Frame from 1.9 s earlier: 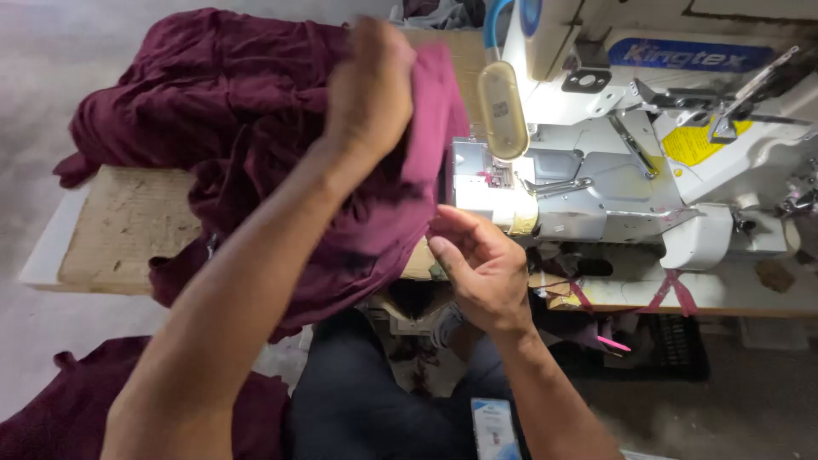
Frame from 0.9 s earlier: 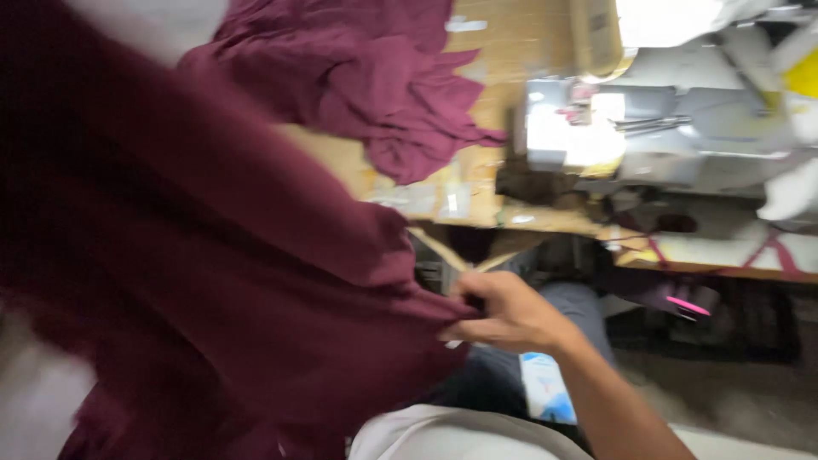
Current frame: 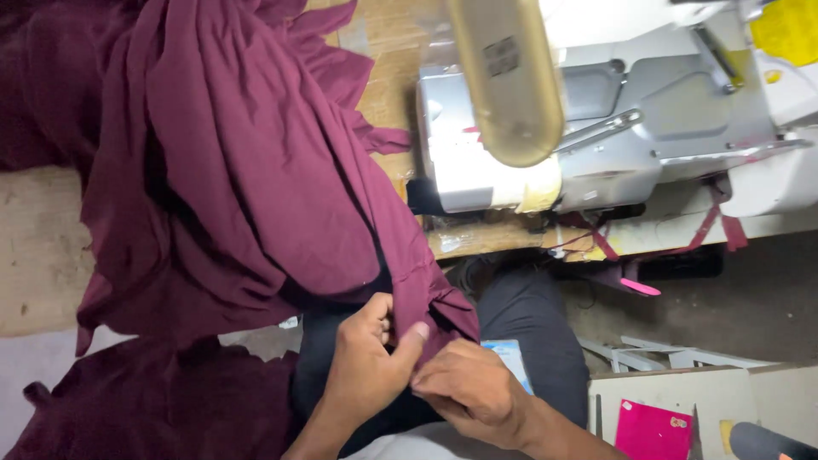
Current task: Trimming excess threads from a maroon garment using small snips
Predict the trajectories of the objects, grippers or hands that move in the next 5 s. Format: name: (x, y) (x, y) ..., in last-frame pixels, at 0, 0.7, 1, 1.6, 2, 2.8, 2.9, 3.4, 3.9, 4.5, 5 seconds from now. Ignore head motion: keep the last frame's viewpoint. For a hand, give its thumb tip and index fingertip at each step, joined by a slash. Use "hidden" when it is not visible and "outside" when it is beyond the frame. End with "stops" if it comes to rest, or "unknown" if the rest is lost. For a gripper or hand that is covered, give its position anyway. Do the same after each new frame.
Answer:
maroon garment: (256, 179) (274, 196) (271, 193) (283, 190) (265, 185) (233, 174) (221, 174) (236, 155) (266, 119) (242, 148) (217, 163)
left hand: (421, 325)/(403, 334) (375, 325)/(372, 350) (388, 364)/(384, 317) (383, 351)/(395, 347) (386, 337)/(388, 330) (393, 282)/(385, 276) (393, 269)/(404, 247) (442, 254)/(459, 271) (454, 314)/(472, 297) (478, 204)/(509, 201) (471, 185)/(502, 179)
right hand: (424, 390)/(417, 388) (411, 334)/(416, 320) (486, 275)/(490, 275) (518, 260)/(515, 267) (520, 264)/(517, 270) (469, 258)/(466, 272) (476, 246)/(477, 271) (475, 234)/(467, 237) (513, 245)/(504, 258) (708, 42)/(729, 98) (683, 155)/(651, 145)

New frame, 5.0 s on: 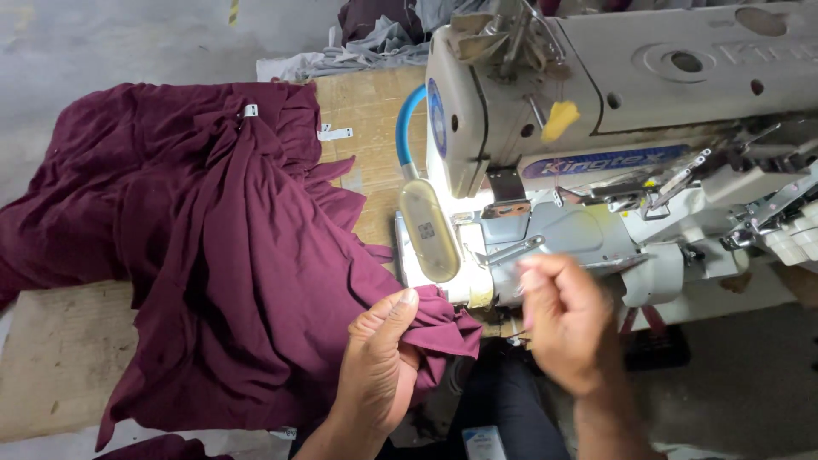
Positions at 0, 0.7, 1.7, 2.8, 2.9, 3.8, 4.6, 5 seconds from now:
maroon garment: (249, 287) (263, 288) (253, 284) (270, 278) (269, 280) (276, 279) (271, 280) (259, 272)
small metal thread snips: hidden (467, 311) (468, 313) (486, 307) (492, 302) (472, 312) (470, 327) (462, 318)
left hand: (414, 294)/(435, 288) (425, 303)/(451, 294) (429, 312)/(442, 296) (434, 312)/(447, 298) (429, 309)/(448, 293) (430, 307)/(450, 300) (425, 310)/(442, 306) (393, 275)/(392, 268)
right hand: (533, 276)/(519, 268) (446, 309)/(458, 291) (448, 306)/(456, 289) (461, 302)/(470, 284) (472, 299)/(482, 281) (451, 307)/(460, 291) (436, 338)/(447, 286) (430, 318)/(439, 314)

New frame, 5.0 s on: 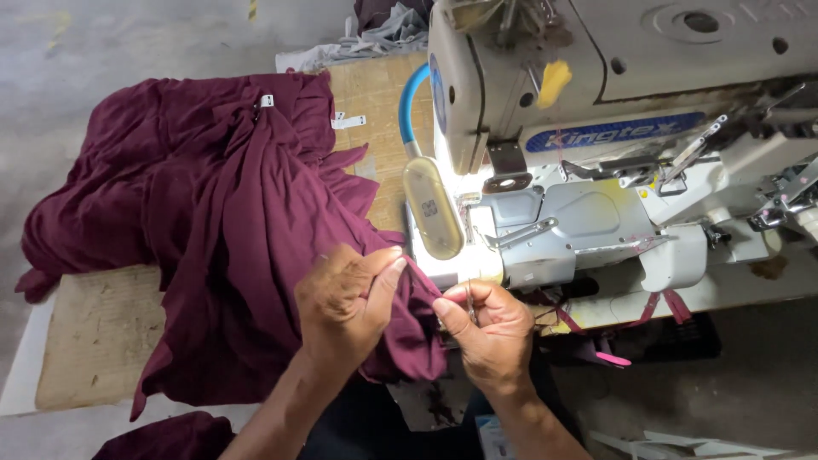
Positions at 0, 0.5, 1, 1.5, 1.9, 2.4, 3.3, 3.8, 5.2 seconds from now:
maroon garment: (268, 256) (271, 258) (262, 258) (256, 258) (256, 258) (248, 258) (252, 255) (251, 262) (279, 266)
small metal thread snips: (470, 304) (465, 308) (482, 302) (459, 294) (486, 292) (485, 284) (487, 272) (487, 294) (479, 289)
left hand: (398, 258)/(396, 251) (436, 284)/(415, 235) (435, 286)/(422, 234) (438, 290)/(428, 234) (439, 289)/(427, 233) (436, 286)/(428, 236) (433, 288)/(428, 237) (422, 288)/(421, 256) (430, 274)/(441, 286)
right hand: (438, 304)/(447, 300) (436, 298)/(446, 290) (453, 289)/(462, 282) (446, 272)/(450, 276) (458, 272)/(469, 274) (468, 258)/(474, 268) (471, 256)/(477, 264) (451, 287)/(465, 262) (460, 284)/(475, 264)

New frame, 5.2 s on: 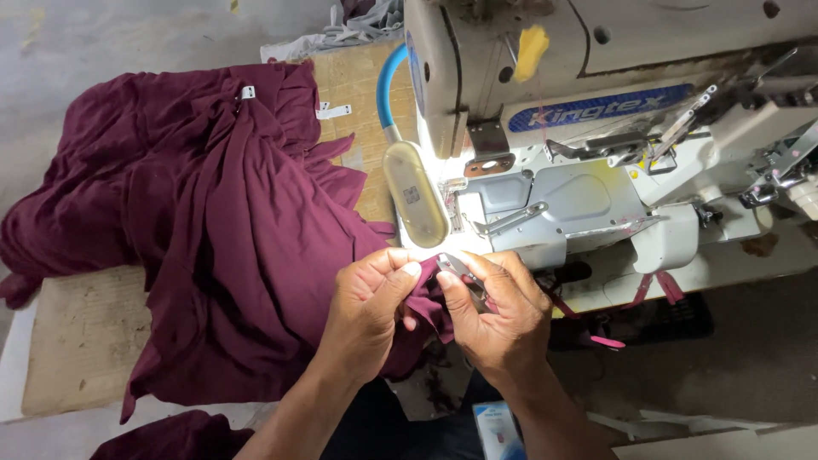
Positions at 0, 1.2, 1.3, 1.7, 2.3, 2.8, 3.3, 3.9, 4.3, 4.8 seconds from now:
small metal thread snips: (467, 279) (498, 276) (482, 273) (479, 276) (475, 272) (477, 280) (534, 227) (485, 289) (612, 245) (477, 274)
left hand: (418, 265)/(429, 277) (443, 274)/(441, 291) (440, 272)/(438, 292) (429, 262)/(427, 286) (429, 264)/(436, 282) (433, 268)/(448, 265) (425, 279)/(433, 275) (429, 286)/(439, 280) (416, 286)/(427, 280) (409, 272)/(418, 281)
right hand: (447, 274)/(462, 253) (475, 273)/(479, 259) (465, 264)/(466, 253) (461, 273)/(471, 249) (456, 270)/(469, 251) (459, 273)/(472, 257) (536, 238)/(526, 223) (443, 278)/(454, 283) (554, 228)/(550, 247) (433, 277)/(450, 245)

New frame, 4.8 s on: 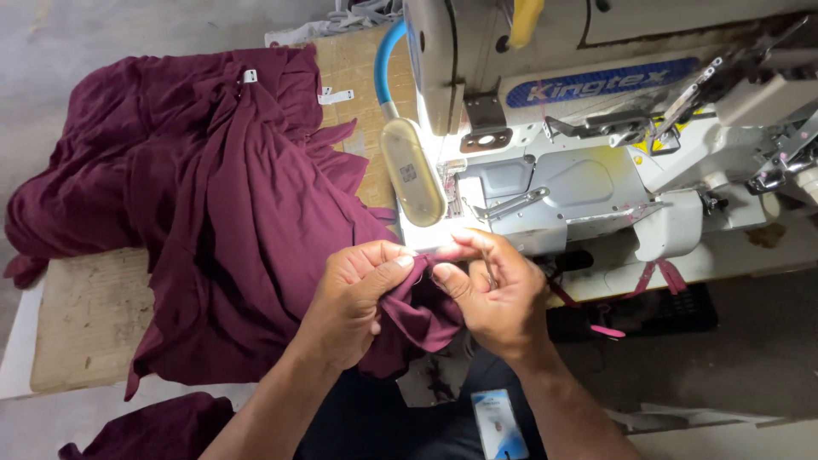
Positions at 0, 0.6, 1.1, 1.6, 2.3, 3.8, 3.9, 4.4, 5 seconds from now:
small metal thread snips: (478, 262) (455, 267) (452, 267) (451, 267) (447, 267) (545, 279) (501, 304) (465, 297) (472, 289)
left hand: (410, 260)/(419, 269) (415, 254)/(418, 265) (414, 256)/(421, 269) (411, 255)/(419, 264) (414, 256)/(421, 271) (401, 280)/(407, 292) (397, 275)/(406, 286) (364, 233)/(382, 225) (406, 259)/(389, 252)
right hand: (433, 264)/(451, 233) (437, 271)/(457, 251) (435, 270)/(452, 253) (433, 273)/(451, 253) (429, 269)/(449, 251) (525, 250)/(524, 260) (469, 274)/(473, 284) (419, 281)/(427, 282) (423, 281)/(439, 277)

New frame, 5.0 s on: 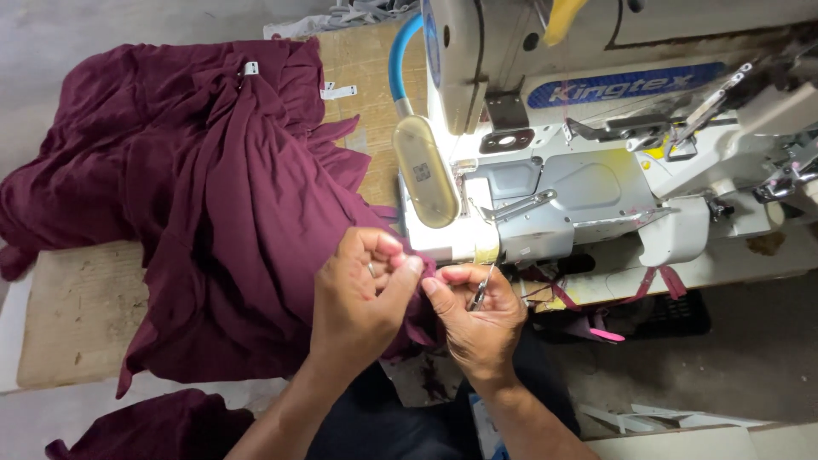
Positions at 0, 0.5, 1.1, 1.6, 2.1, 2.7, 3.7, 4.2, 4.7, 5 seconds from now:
maroon garment: (256, 236) (250, 236) (246, 239) (246, 235) (248, 235) (246, 225) (249, 221) (266, 240) (279, 250) (279, 250)
small metal thread snips: (481, 290) (467, 298) (469, 259) (507, 242) (485, 204) (483, 206) (504, 206) (671, 261) (731, 339) (752, 367)
left hand: (416, 260)/(398, 252) (414, 260)/(389, 245) (416, 254)/(388, 235) (408, 229)/(383, 222) (416, 222)/(391, 200) (416, 222)/(396, 203) (421, 227)/(399, 217) (417, 362)/(416, 362) (420, 366)/(404, 347) (427, 355)/(410, 336)
right hand: (430, 282)/(447, 277) (416, 293)/(447, 278) (432, 245)/(437, 243) (471, 233)/(476, 241) (461, 204)/(466, 209) (459, 203)/(466, 213) (503, 201)/(493, 213) (646, 286)/(636, 281) outside (678, 387)/(693, 380)

